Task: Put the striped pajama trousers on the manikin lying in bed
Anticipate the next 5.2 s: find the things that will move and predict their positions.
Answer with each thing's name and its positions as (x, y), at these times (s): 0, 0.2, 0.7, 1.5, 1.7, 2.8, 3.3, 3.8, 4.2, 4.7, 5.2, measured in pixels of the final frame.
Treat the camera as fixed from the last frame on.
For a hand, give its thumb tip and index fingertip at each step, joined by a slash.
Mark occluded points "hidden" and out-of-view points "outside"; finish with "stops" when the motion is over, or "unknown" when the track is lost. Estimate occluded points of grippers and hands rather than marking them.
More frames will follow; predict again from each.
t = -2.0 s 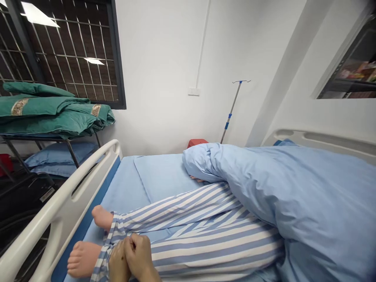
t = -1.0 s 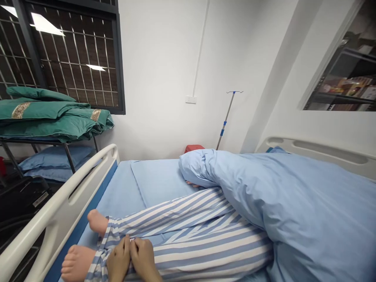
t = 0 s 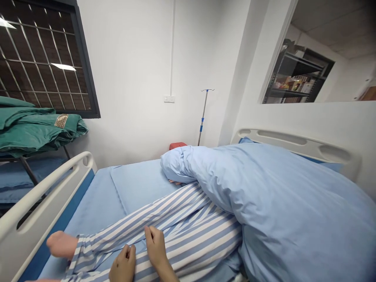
left hand: (133, 249)/(132, 261) (144, 235)/(144, 248) (160, 231)/(161, 243) (179, 238)/(180, 243) (177, 240)/(179, 248) (100, 263)/(105, 265) unknown
right hand: (147, 230)/(147, 246) (150, 234)/(147, 248) (165, 235)/(163, 247) (185, 233)/(185, 243) (190, 235)/(188, 244) (101, 260)/(102, 279) (103, 251)/(97, 269) (107, 251)/(100, 269) (108, 254)/(105, 270) (117, 246)/(112, 264) (127, 246)/(121, 263)

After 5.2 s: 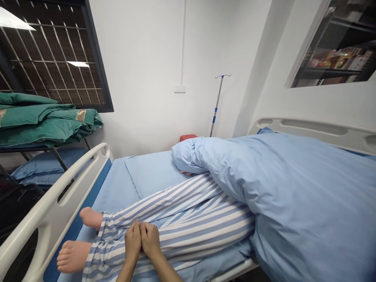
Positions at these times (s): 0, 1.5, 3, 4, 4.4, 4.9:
left hand: (138, 221)/(143, 228) (188, 212)/(190, 221) (128, 223)/(124, 236) (118, 221)/(120, 232) (126, 227)/(129, 231) (132, 223)/(133, 231)
right hand: (143, 221)/(139, 234) (197, 210)/(195, 221) (209, 212)/(210, 220) (123, 226)/(119, 238) (124, 224)/(121, 236) (133, 223)/(130, 236)

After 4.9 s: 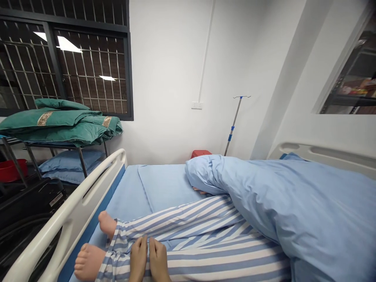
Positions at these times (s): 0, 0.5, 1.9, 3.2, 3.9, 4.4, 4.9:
left hand: (148, 237)/(147, 246) (158, 236)/(158, 247) (206, 232)/(205, 245) (110, 242)/(118, 252) (82, 250)/(92, 256) unknown
right hand: (149, 238)/(145, 252) (162, 237)/(158, 251) (212, 237)/(208, 250) (223, 244)/(219, 254) (220, 246)/(217, 254) (219, 246)/(221, 260) (218, 247)/(222, 261)

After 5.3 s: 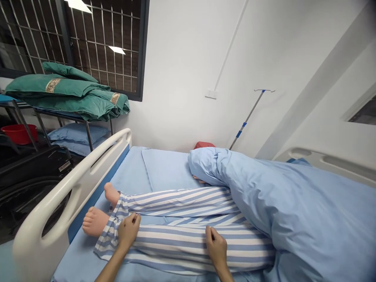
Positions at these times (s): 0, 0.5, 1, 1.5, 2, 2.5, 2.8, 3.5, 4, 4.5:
left hand: (138, 215)/(136, 223) (133, 213)/(131, 221) (138, 210)/(136, 218) (145, 208)/(142, 218) (166, 214)/(162, 223) (184, 219)/(181, 228) (192, 217)/(190, 226) (195, 219)/(194, 229) (142, 217)/(142, 219) (140, 221)/(144, 218)
right hand: (207, 228)/(208, 239) (133, 212)/(129, 224) (139, 209)/(137, 221) (154, 207)/(151, 220) (170, 214)/(165, 224) (187, 217)/(183, 226) (199, 216)/(194, 225) (212, 224)/(209, 232) (188, 215)/(188, 220) (126, 212)/(126, 196)

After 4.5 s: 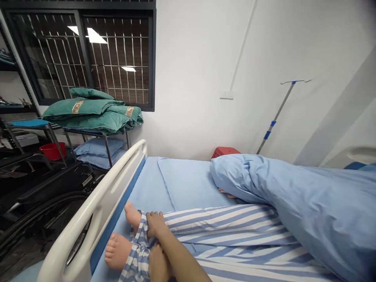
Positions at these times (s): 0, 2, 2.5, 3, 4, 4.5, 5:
manikin's right leg in striped trousers: (197, 224) (223, 211) (197, 228) (242, 197) (206, 214) (200, 222) (249, 189)
left hand: (166, 250)/(170, 246) (179, 185)/(152, 166) unknown
right hand: (148, 236)/(147, 216) (169, 196)/(169, 178) (149, 237)/(152, 219) (194, 178)/(195, 154) (157, 219)/(161, 194) (155, 231)/(155, 211) (216, 159)/(211, 141)

